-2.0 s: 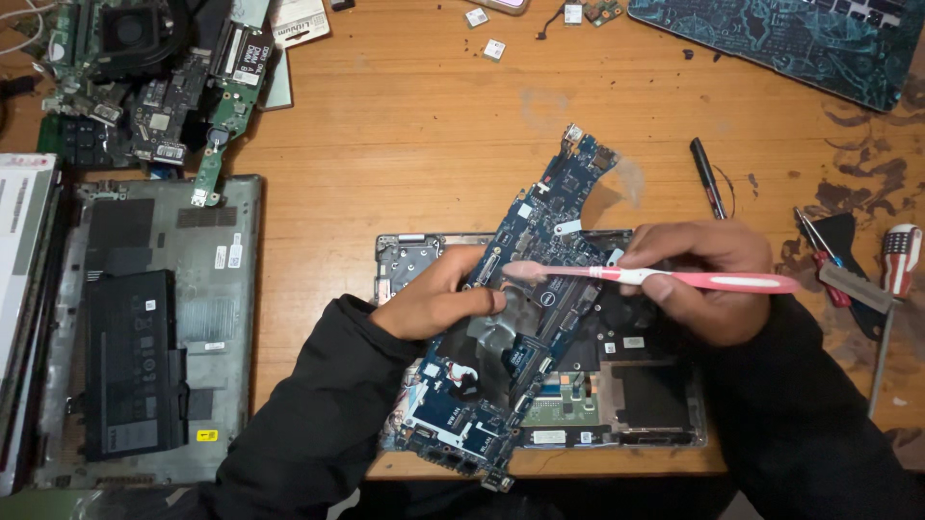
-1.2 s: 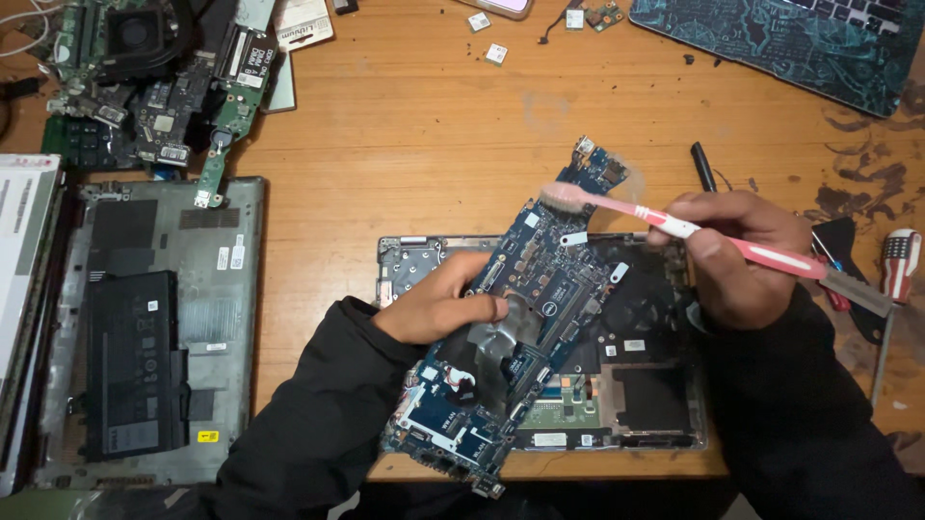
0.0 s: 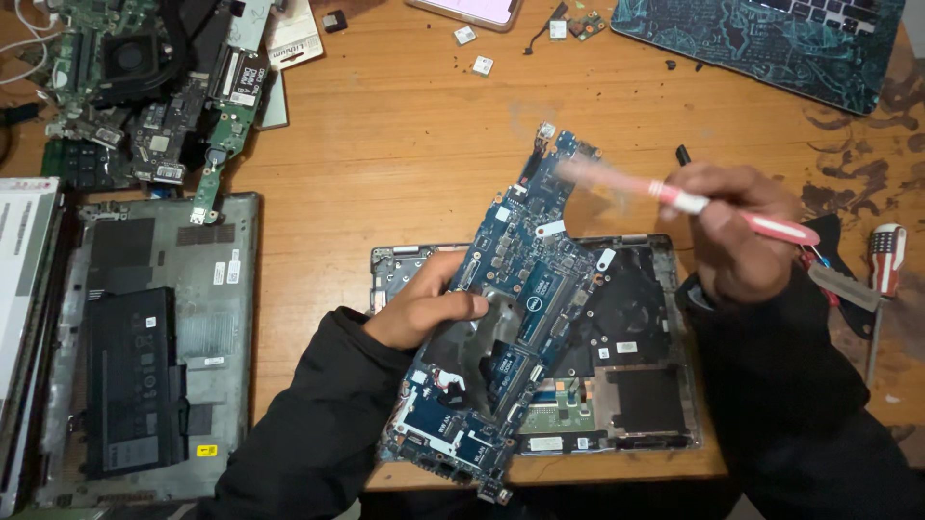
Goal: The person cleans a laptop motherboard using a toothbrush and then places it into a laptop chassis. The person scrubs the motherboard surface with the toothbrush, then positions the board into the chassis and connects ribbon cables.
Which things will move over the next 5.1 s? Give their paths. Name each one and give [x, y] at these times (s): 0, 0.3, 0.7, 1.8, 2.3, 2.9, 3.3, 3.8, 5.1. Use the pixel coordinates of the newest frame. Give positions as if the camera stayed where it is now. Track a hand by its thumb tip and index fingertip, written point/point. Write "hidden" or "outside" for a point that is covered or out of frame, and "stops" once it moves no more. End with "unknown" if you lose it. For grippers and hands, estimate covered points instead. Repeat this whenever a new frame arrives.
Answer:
pink and white toothbrush: [688, 202] [673, 201] [678, 202] [670, 241] [745, 144] [655, 142] [708, 162] [721, 180] [785, 191]
right hand: [713, 217]/[684, 197] [700, 217]/[675, 202] [706, 212]/[678, 199] [681, 245]/[664, 226] [712, 168]/[688, 147] [603, 196]/[619, 172] [701, 200]/[714, 181] [724, 202]/[742, 193] [739, 235]/[743, 205]

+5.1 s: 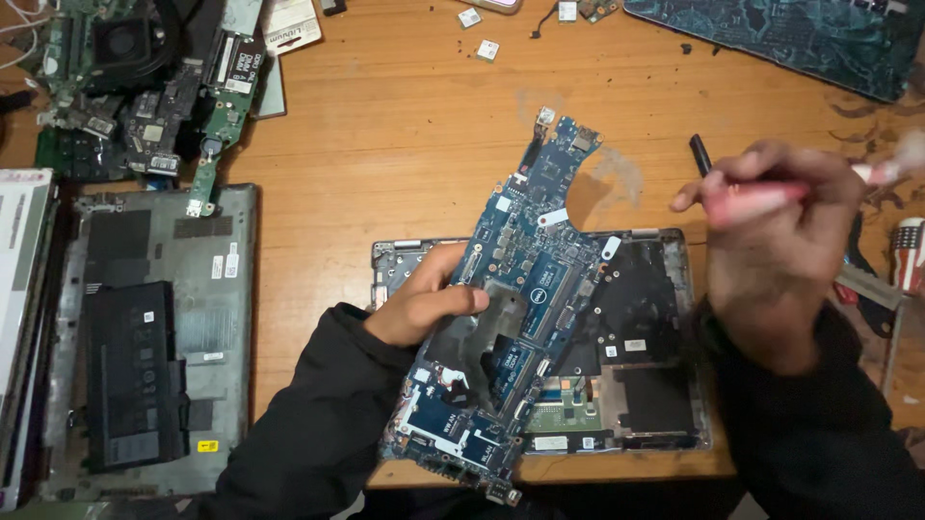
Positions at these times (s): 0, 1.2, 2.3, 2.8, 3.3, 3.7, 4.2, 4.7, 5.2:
pink and white toothbrush: [812, 185] [669, 170] [689, 157] [685, 148] [590, 315] [571, 316] [576, 305] [585, 334] [582, 304]
blue laptop motherboard: [502, 309] [501, 308] [503, 308] [503, 298] [469, 251] [462, 239] [461, 233] [433, 227] [391, 204]
left hand: [483, 299]/[513, 273] [480, 299]/[513, 273] [485, 296]/[515, 273] [493, 281]/[515, 265] [437, 216]/[454, 208] [426, 214]/[445, 206] [423, 210]/[439, 202] [386, 205]/[400, 190] [327, 192]/[338, 169]
right hand: [760, 231]/[766, 199] [684, 192]/[703, 179] [702, 188]/[717, 168] [678, 184]/[681, 177] [602, 310]/[619, 291] [587, 325]/[603, 307] [599, 318]/[608, 298] [605, 335]/[617, 311] [591, 313]/[610, 295]

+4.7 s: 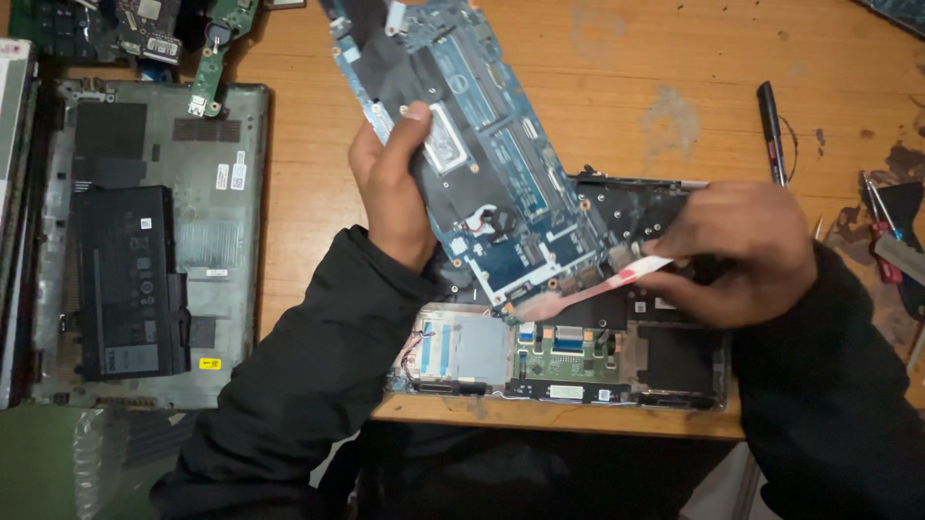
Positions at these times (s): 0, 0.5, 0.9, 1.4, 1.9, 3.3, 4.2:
pink and white toothbrush: [622, 279] [624, 247] [599, 262] [587, 266] [589, 264] [597, 261] [593, 242]
blue laptop motherboard: [465, 144] [419, 111] [420, 111] [404, 109] [400, 112] [415, 127] [373, 98]
left hand: [415, 112]/[431, 96] [347, 88]/[361, 62] [342, 83]/[363, 63] [325, 84]/[351, 68] [325, 89]/[355, 69] [352, 90]/[390, 80] [278, 74]/[309, 51]
right hand: [644, 283]/[662, 257] [632, 257]/[657, 240] [617, 266]/[638, 245] [613, 274]/[639, 252] [607, 269]/[641, 250] [621, 250]/[634, 228] [613, 244]/[613, 231]

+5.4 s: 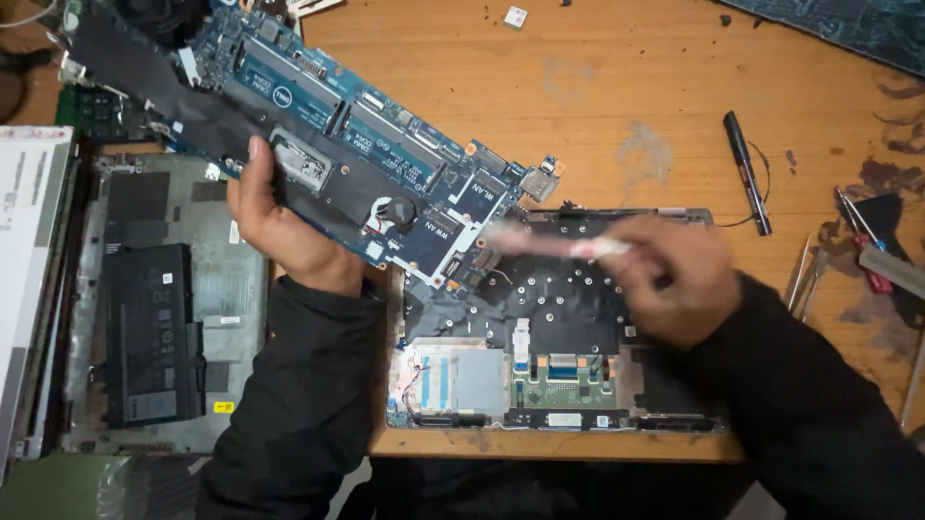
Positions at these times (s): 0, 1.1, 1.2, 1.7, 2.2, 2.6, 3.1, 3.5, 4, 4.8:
pink and white toothbrush: [585, 248] [607, 247] [603, 252] [613, 258] [683, 171] [822, 114] [799, 122] [839, 161] [839, 161] hidden
blue laptop motherboard: [330, 144] [396, 168] [397, 169] [399, 170] [364, 162] [348, 151] [405, 116] [576, 306] [711, 209] [864, 117]
thin white antenna wire: hidden hidden hidden hidden hidden hidden hidden hidden [498, 275] [478, 205]
left hand: [250, 148]/[265, 124] [335, 162]/[350, 128] [335, 160]/[352, 129] [339, 160]/[362, 139] [284, 145]/[310, 118] [254, 139]/[290, 105] [313, 126]/[349, 95] [493, 243]/[536, 202] [490, 219]/[509, 183] [443, 204]/[444, 201]
right hand: [615, 238]/[623, 228] [602, 280]/[591, 259] [599, 284]/[585, 261] [604, 287]/[590, 257] [707, 196]/[690, 183] [845, 133]/[854, 125] [769, 143]/[789, 107] [591, 253]/[628, 223] [657, 187]/[665, 144] [794, 154]/[878, 123]

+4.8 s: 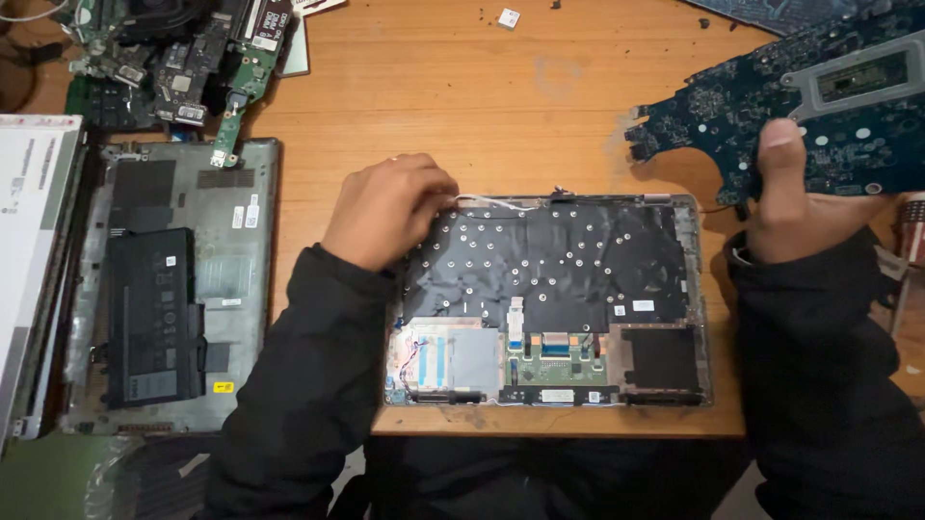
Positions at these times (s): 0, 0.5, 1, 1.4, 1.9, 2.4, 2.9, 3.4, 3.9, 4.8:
blue laptop motherboard: [846, 113] [843, 107] [848, 108] [842, 108] [777, 121] [753, 137] [750, 143] [759, 144] [796, 141] [527, 273]
thin white antenna wire: [480, 199] [464, 158] [422, 161] [409, 143] [439, 152] [446, 164] [440, 173] stops
left hand: [446, 198]/[447, 196] [438, 186]/[444, 185] [437, 181]/[432, 182] [424, 183]/[415, 194] [442, 184]/[415, 191] [429, 178]/[394, 188] [508, 324]/[496, 278] [542, 402]/[560, 362] [521, 397]/[502, 338] [480, 341]/[500, 285]
right hand: [781, 150]/[859, 118] [773, 150]/[854, 114] [781, 149]/[879, 114] [778, 149]/[847, 107] [803, 143]/[789, 140] [788, 158]/[797, 145] [777, 152]/[785, 134] [779, 139]/[795, 118] [729, 200]/[734, 167] [580, 388]/[597, 348]

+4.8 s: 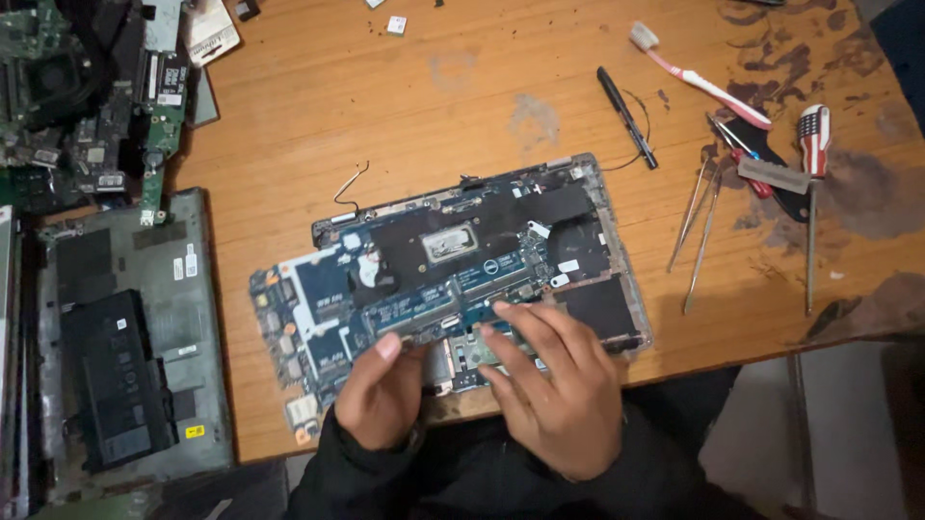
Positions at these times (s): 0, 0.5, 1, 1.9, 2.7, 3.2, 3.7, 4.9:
blue laptop motherboard: [426, 267] [440, 248] [435, 244] [438, 244] [433, 241] [435, 234] [435, 235] [430, 251]
left hand: [389, 342]/[406, 284] [403, 303]/[429, 261] [391, 300]/[411, 250] [392, 299]/[413, 258] [385, 289]/[404, 246] [380, 281]/[403, 250] [324, 287]/[348, 251] [338, 292]/[363, 261]
right hand: [486, 367]/[488, 326] [500, 385]/[499, 360] [771, 318]/[740, 298] [572, 131]/[565, 136] [580, 176]/[560, 153] [580, 206]/[556, 161] [583, 212]/[560, 164] [428, 313]/[387, 247]

